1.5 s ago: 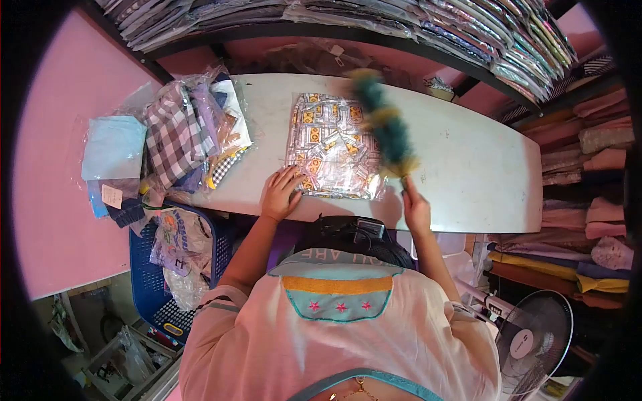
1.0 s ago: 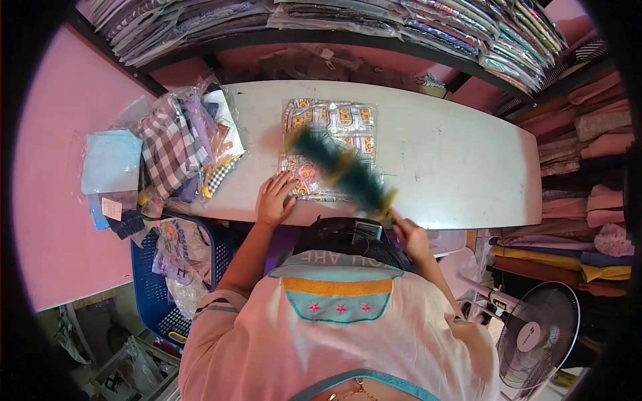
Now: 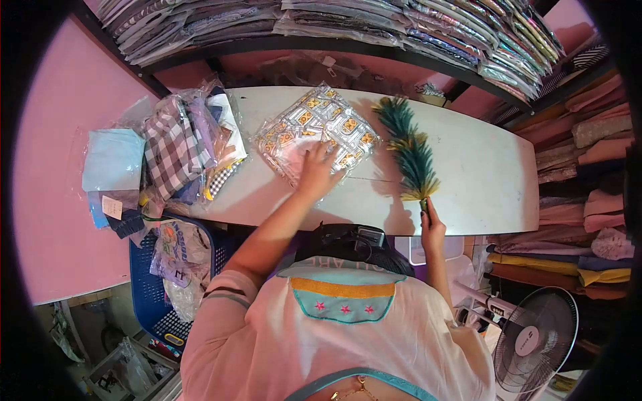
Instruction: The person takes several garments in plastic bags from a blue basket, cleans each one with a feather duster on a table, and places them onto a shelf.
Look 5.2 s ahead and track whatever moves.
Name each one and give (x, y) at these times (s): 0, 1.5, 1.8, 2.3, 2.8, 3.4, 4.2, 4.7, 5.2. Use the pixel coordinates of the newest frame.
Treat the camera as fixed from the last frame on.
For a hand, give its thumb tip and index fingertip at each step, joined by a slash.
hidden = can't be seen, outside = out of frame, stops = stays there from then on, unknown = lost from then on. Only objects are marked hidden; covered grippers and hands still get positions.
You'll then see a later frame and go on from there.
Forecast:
green and yellow feather duster: (412, 158) (314, 167) (327, 145) (330, 164) (398, 144) (446, 142) stops
bagged white and yellow patterned garment: (316, 139) (328, 157) (328, 157) (328, 157) (330, 157) (314, 157) (311, 172) (244, 101) hidden
left hand: (337, 171)/(338, 148) (276, 191)/(264, 170) (287, 192)/(279, 170) (287, 193)/(279, 172) (324, 208)/(330, 186) (287, 202)/(290, 192) (279, 193)/(274, 175) (194, 175)/(170, 128) unknown
right hand: (424, 216)/(428, 200) (364, 195)/(357, 179) (370, 189)/(367, 171) (379, 202)/(376, 185) (413, 196)/(416, 179) (365, 181)/(363, 171) (339, 169)/(343, 146) (320, 87)/(321, 27) unknown

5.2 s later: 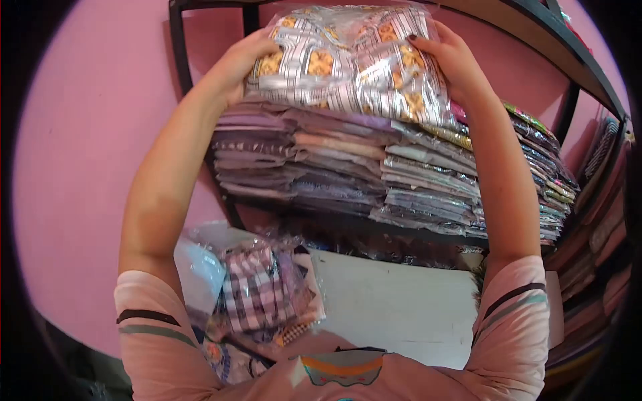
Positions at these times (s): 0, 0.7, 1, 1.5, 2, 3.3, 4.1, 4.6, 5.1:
green and yellow feather duster: (480, 286) (480, 286) (480, 286) (480, 286) (480, 286) (480, 286) (488, 304) (486, 305) (431, 308)
bagged pale pink garment: outside outside outside outside outside outside (298, 313) (384, 314) (379, 312)
left hand: (277, 50)/(287, 30) (305, 67)/(315, 55) (296, 69)/(310, 56) (205, 282)/(204, 265) outside outside (283, 369)/(278, 358) (359, 352)/(359, 341) (342, 339)/(336, 324)
right hand: (411, 37)/(411, 23) (399, 64)/(393, 56) (402, 74)/(399, 64) (477, 264)/(477, 255) (413, 344)/(410, 331) (352, 362)/(355, 343) (479, 340)/(492, 332) (481, 338)/(492, 329) (445, 339)/(448, 328)

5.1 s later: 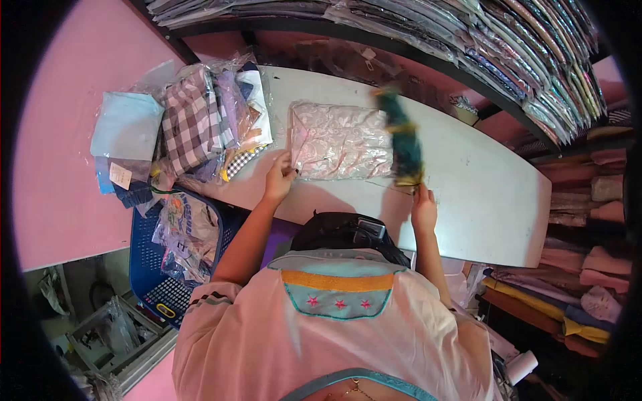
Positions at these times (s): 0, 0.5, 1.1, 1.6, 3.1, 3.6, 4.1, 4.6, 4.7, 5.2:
green and yellow feather duster: (405, 148) (450, 168) (450, 168) (450, 168) (326, 191) (383, 116) (339, 148) (332, 167) (364, 127) (388, 144)
left hand: (294, 172)/(288, 153) (297, 145)/(278, 133) (311, 168)/(310, 163) (336, 166)/(326, 133) (277, 174)/(274, 160) (315, 190)/(323, 167) stops
right hand: (418, 194)/(423, 181) (417, 162)/(420, 144) (343, 158)/(350, 136) unknown

